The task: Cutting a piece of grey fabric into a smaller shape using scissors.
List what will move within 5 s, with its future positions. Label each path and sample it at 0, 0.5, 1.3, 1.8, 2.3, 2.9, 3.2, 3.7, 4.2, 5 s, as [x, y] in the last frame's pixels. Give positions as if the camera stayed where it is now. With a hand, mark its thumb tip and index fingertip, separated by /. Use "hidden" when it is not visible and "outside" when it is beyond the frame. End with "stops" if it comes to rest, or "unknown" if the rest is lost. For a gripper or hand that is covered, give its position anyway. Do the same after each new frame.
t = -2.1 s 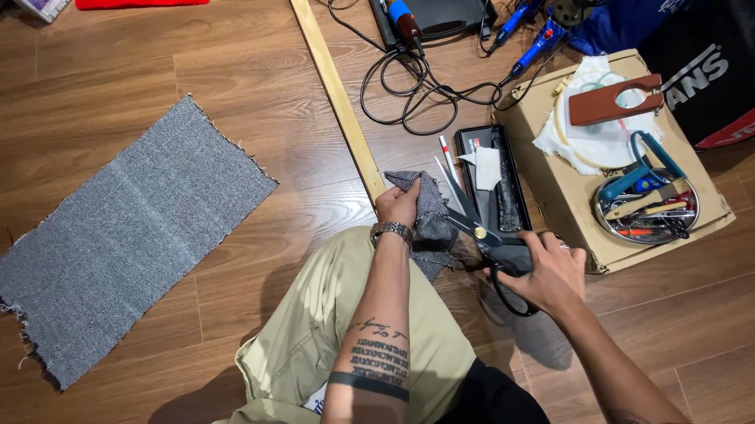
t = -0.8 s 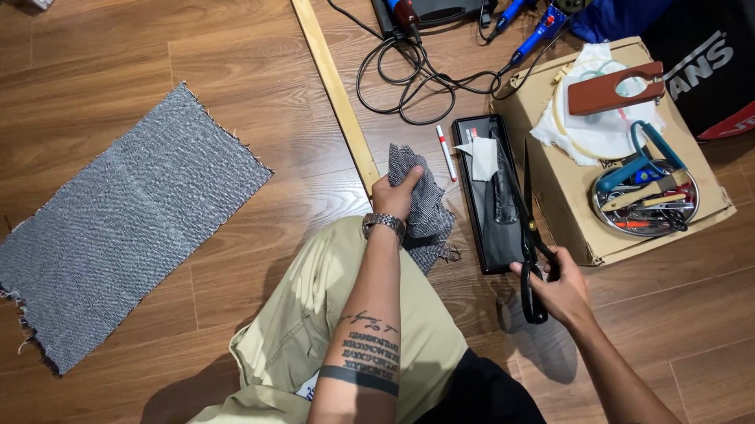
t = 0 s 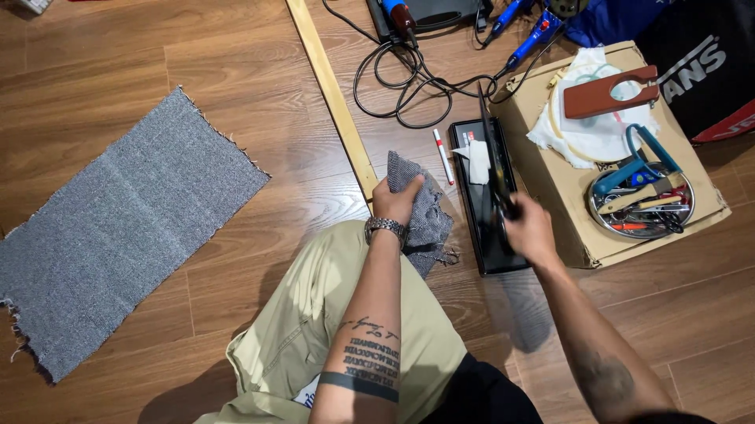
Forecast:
large black tailor scissors: [497, 171] [457, 129] [493, 123] [491, 124] [496, 164] [495, 197] [493, 192] [500, 119] [536, 108] [491, 108]
ragged grey fabric scrap: [422, 203] [422, 204] [425, 205] [424, 201] [426, 205] [416, 194] [420, 188] [422, 180] [414, 187] [407, 190]
white tissue scrap: [475, 161] [471, 155] [477, 164] [482, 166] [495, 178] stops
left hand: [427, 179]/[414, 182] [417, 177]/[409, 180] [414, 176]/[417, 197] [423, 177]/[417, 193] [418, 179]/[415, 181] [381, 161]/[402, 172] [405, 153]/[416, 168] [417, 158]/[424, 153] [387, 169]/[394, 170] [384, 166]/[391, 163]
right hand: [494, 216]/[500, 207] [483, 172]/[488, 161] [494, 163]/[501, 154] [507, 163]/[515, 147] [498, 205]/[510, 195] [493, 225]/[495, 229] [483, 219]/[482, 223] [459, 178]/[470, 170] [458, 166]/[482, 151] [447, 162]/[469, 158]

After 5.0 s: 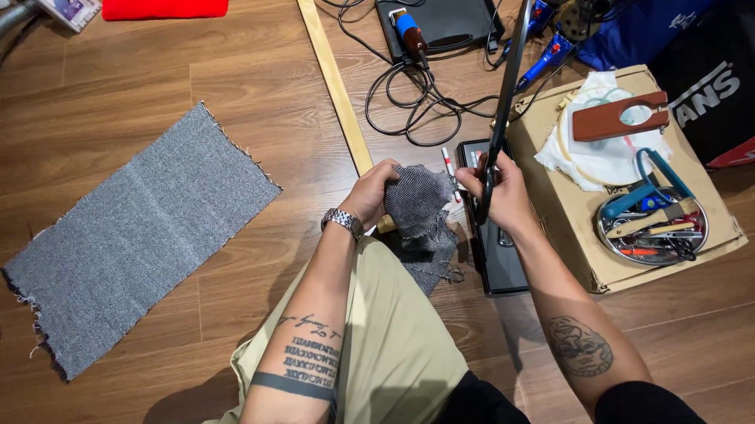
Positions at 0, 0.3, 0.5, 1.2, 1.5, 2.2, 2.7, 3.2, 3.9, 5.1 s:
large black tailor scissors: [500, 124] [497, 129] [503, 132] [562, 56] [547, 83] [492, 115] [487, 118] [492, 120] [404, 207] [465, 112]
ragged grey fabric scrap: [418, 199] [425, 198] [433, 193] [436, 116] [431, 115] [438, 95] [410, 97] [429, 183] [355, 173] [397, 182]
left hand: [397, 175]/[404, 172] [408, 176]/[429, 168] [418, 165]/[444, 159] [412, 124]/[409, 110] [420, 116]/[414, 99] [420, 58]/[408, 90] [389, 83]/[400, 73] [373, 143]/[372, 132] [338, 168]/[328, 156] [395, 184]/[387, 158]
right hand: [457, 173]/[479, 170] [461, 196]/[476, 181] [446, 210]/[460, 164] [465, 136]/[490, 109] [468, 158]/[497, 141] [425, 207]/[453, 177] [447, 182]/[451, 156] [450, 197]/[459, 185] [428, 247]/[433, 238] [418, 173]/[441, 153]

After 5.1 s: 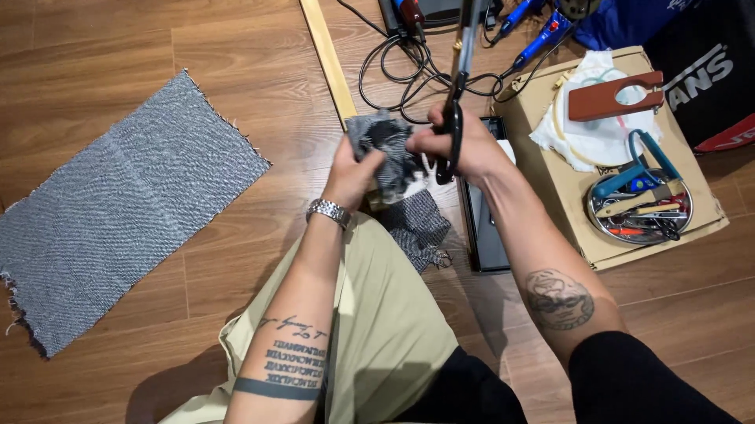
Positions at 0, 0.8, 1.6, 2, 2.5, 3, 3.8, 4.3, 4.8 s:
large black tailor scissors: [459, 77] [454, 147] [483, 163] [468, 144] [469, 115] [462, 95] [476, 112] [475, 101] [433, 106]
ragged grey fabric scrap: [387, 148] [359, 142] [383, 170] stops
small grey woven fabric piece: [416, 228] [416, 228] [409, 218] [410, 188] [412, 156] [401, 148] [384, 134] [337, 88] [331, 74]
left hand: [385, 156]/[377, 130] [349, 147]/[341, 130] [435, 207]/[431, 216] [419, 185]/[421, 180] [412, 142]/[402, 139] [414, 126]/[402, 130] [366, 70]/[355, 77] [351, 61]/[336, 14] [343, 22]/outside
right hand: [409, 143]/[434, 122] [428, 201]/[445, 195] [456, 210]/[475, 213] [437, 201]/[454, 194] [425, 175]/[449, 167] [419, 163]/[444, 155] [451, 185]/[463, 168] [451, 176]/[465, 159] [385, 174]/[404, 163]

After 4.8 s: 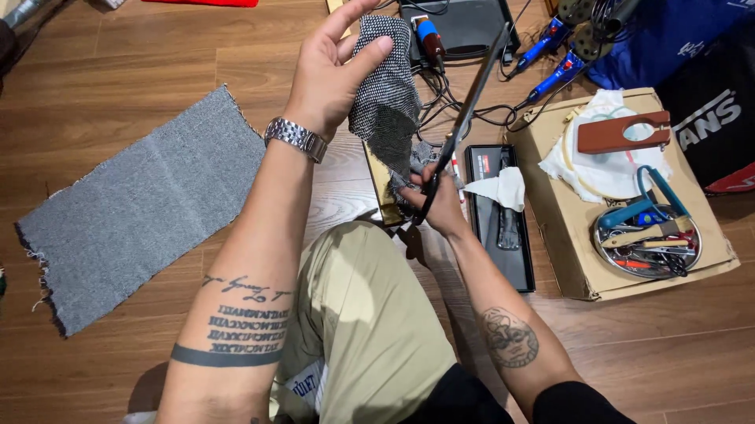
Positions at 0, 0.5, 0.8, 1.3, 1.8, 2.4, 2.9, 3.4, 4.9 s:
large black tailor scissors: [458, 132] [457, 140] [455, 128] [461, 72] [473, 89] [456, 79] [396, 72] [392, 57] [436, 226]
small grey woven fabric piece: [385, 94] [337, 80] [320, 77] [374, 136] [365, 157] [352, 158] [322, 154] [329, 145] [382, 100]
left hand: [384, 50]/outside [321, 21]/outside [327, 45]/outside [348, 135]/[388, 109] [340, 137]/[347, 127] [354, 135]/[354, 154] [306, 138]/[323, 138] [305, 153]/[306, 160] [363, 95]/[373, 89]
right hand: [406, 193]/[425, 184] [436, 195]/[443, 177] [434, 181]/[447, 171] [396, 155]/[427, 124] [408, 172]/[438, 145] [388, 156]/[421, 131] [380, 150]/[393, 125] [366, 122]/[384, 96] [465, 247]/[429, 269]

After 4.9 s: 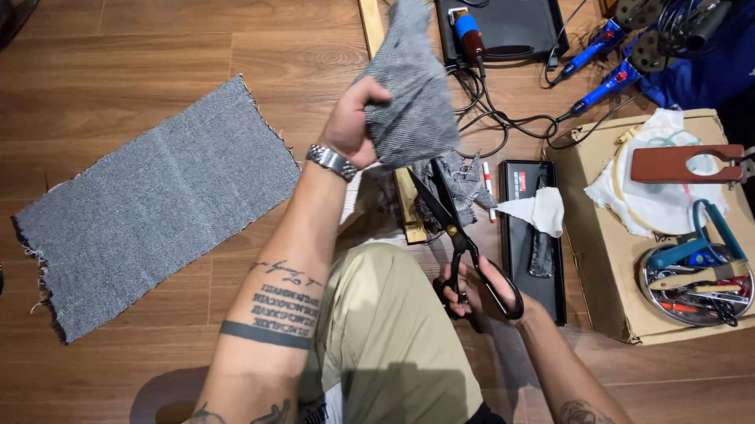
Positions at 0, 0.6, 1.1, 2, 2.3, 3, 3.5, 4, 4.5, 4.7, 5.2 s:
large black tailor scissors: [454, 232] [481, 277] [473, 272] [456, 231] [457, 232] [456, 239] [451, 229] [459, 233] [462, 257] [454, 252] [479, 269]
small grey woven fabric piece: [409, 100] [399, 191] [408, 169] [400, 171] [398, 168] [393, 168] [400, 174] [385, 168] [388, 155] [392, 157] [392, 145]
left hand: [387, 91]/[398, 85] [374, 197]/[381, 192] [394, 174]/[402, 165] [380, 176]/[384, 170] [380, 176]/[383, 170] [376, 176]/[381, 169] [388, 181]/[392, 175] [373, 173]/[372, 169] [363, 130]/[386, 128] [370, 141]/[389, 136] [365, 137]/[382, 129]
right hand: [485, 256]/[445, 275] [510, 308]/[475, 323] [504, 304]/[468, 318] [479, 258]/[448, 270] [477, 259]/[455, 275] [481, 263]/[451, 282] [469, 257]/[443, 272] [475, 263]/[454, 276] [474, 301]/[486, 291] [467, 296]/[479, 279] [478, 311]/[482, 307]

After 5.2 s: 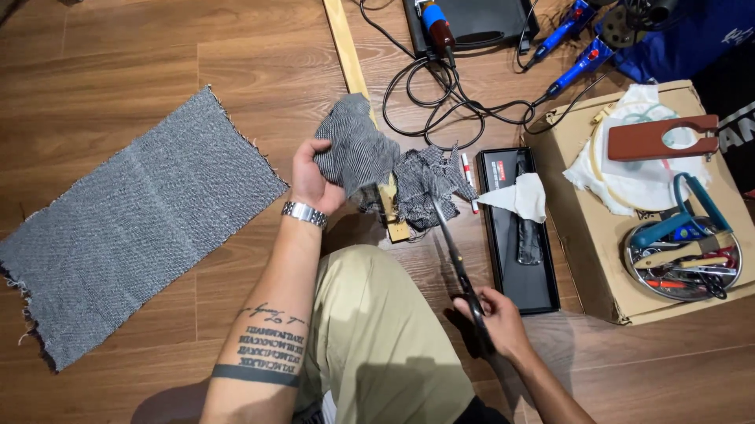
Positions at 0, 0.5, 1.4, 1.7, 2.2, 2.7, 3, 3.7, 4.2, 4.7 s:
large black tailor scissors: [458, 264] [475, 251] [484, 126] [480, 117] [462, 125] [446, 108] [459, 112] [455, 117] [406, 160] [420, 194]
small grey woven fabric piece: [355, 147] [368, 134] [377, 150] [379, 150] [345, 141] [364, 145] [361, 146] [316, 154] [295, 156] [302, 180]
left hand: [326, 141]/[343, 131] [342, 127]/[358, 116] [348, 146]/[363, 134] [351, 143]/[366, 134] [318, 137]/[335, 129] [333, 141]/[351, 131] [330, 142]/[352, 132] [297, 146]/[311, 140] [283, 168]/[282, 170] [300, 197]/[302, 177]
right hand: [459, 307]/[463, 302] [518, 275]/[485, 309] [416, 175]/[442, 163] [419, 168]/[436, 156] [422, 185]/[438, 171] [396, 174]/[414, 156] [401, 175]/[421, 158] [418, 193]/[430, 172] [420, 209]/[431, 186] [432, 232]/[446, 223]

